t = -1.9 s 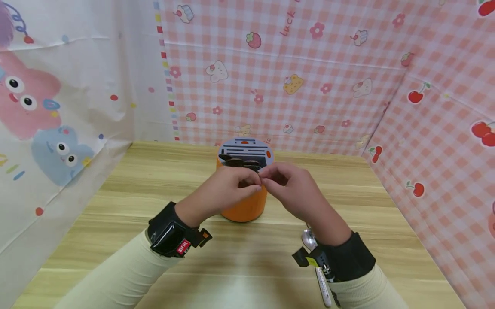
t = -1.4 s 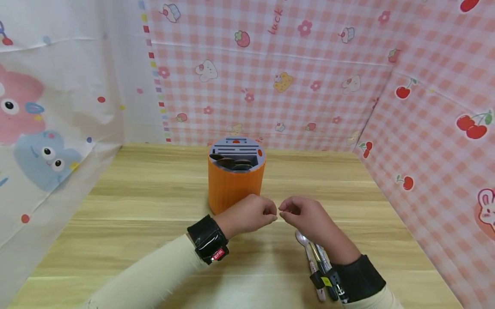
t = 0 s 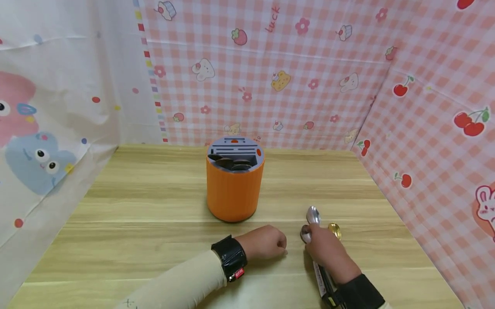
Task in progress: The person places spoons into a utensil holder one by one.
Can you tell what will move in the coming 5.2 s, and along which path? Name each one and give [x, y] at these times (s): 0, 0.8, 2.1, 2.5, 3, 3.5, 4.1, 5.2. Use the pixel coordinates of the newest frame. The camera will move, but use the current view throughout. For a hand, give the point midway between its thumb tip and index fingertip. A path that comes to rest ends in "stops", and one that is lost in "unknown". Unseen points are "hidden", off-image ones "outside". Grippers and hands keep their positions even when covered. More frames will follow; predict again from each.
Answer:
silver spoon with white handle: [315, 264] [294, 250] [264, 151] [257, 146] hidden hidden hidden hidden
left hand: [281, 249] [288, 250] [264, 158] [258, 149] [254, 152] [265, 164] [287, 217] [294, 255]
right hand: [304, 235] [288, 226] [263, 144] [256, 137] [258, 147] [271, 165] [287, 219] [303, 249]

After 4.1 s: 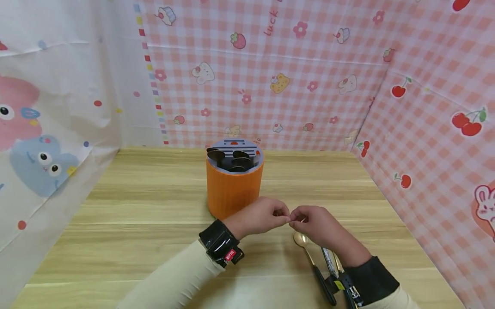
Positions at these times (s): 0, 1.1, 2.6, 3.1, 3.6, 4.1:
gold spoon with dark handle: [314, 266] [312, 266] [288, 206] [270, 162] [251, 144] [249, 151]
left hand: [287, 218] [294, 256] [287, 211] [272, 170] [257, 153] [251, 156]
right hand: [287, 220] [303, 250] [285, 197] [267, 154] [253, 138] [252, 145]

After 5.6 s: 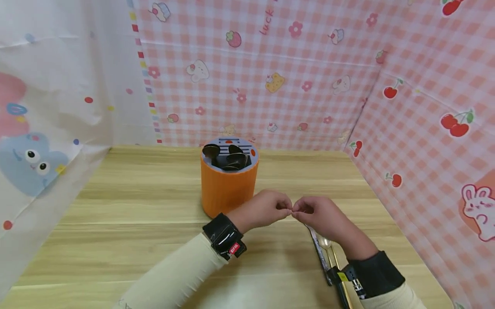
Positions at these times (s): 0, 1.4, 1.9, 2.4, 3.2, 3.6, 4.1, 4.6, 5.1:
all-silver spoon: [319, 247] [302, 245] [293, 213] [283, 155] [255, 145] [246, 148] [236, 150] stops
left hand: [288, 210] [292, 246] [289, 223] [281, 170] [256, 145] [258, 148] [279, 175] [284, 219] [281, 238]
right hand: [289, 212] [297, 232] [289, 202] [281, 152] [257, 139] [266, 152] [283, 184] [300, 223] [313, 244]

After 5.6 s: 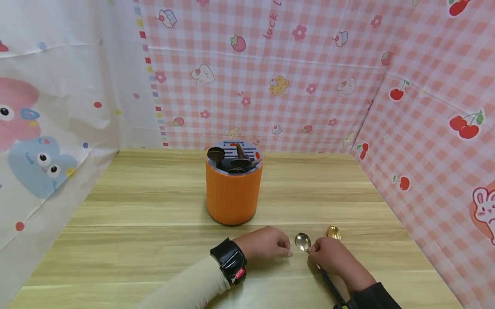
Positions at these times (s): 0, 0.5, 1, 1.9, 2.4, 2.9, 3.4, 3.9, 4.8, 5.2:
gold spoon with dark handle: [320, 269] [285, 243] [263, 193] [222, 150] hidden hidden hidden hidden hidden hidden
all-gold spoon: [344, 267] [344, 267] [344, 267] [344, 267] [344, 267] [344, 267] [344, 267] [348, 268] [317, 256] [294, 214]
left hand: [286, 251] [282, 243] [264, 200] [226, 150] [229, 158] [273, 194] [305, 231] [312, 250] [310, 253] [291, 229]
right hand: [311, 252] [281, 226] [262, 183] [224, 141] [239, 151] [275, 177] [313, 224] [332, 247] [309, 236] [290, 202]

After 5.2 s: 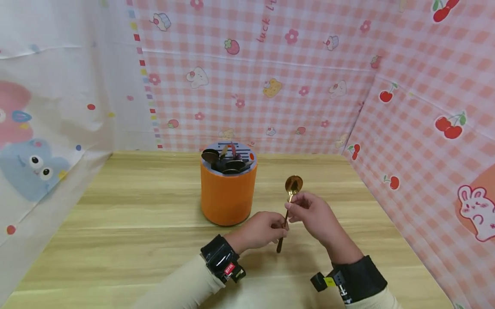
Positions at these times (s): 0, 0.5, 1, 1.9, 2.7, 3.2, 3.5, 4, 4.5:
all-gold spoon: [287, 214] [242, 155] [220, 148] hidden hidden hidden hidden hidden hidden
orange utensil holder: [228, 186] [228, 186] [228, 186] [228, 186] [237, 184] [291, 170] [308, 166] stops
left hand: [284, 229] [242, 176] [223, 158] [210, 157] [219, 180] [267, 174] [282, 175] [232, 180] [208, 157]
right hand: [284, 202] [245, 144] [222, 136] [242, 159] [251, 189] [269, 231] [268, 230] [264, 195] [231, 153]

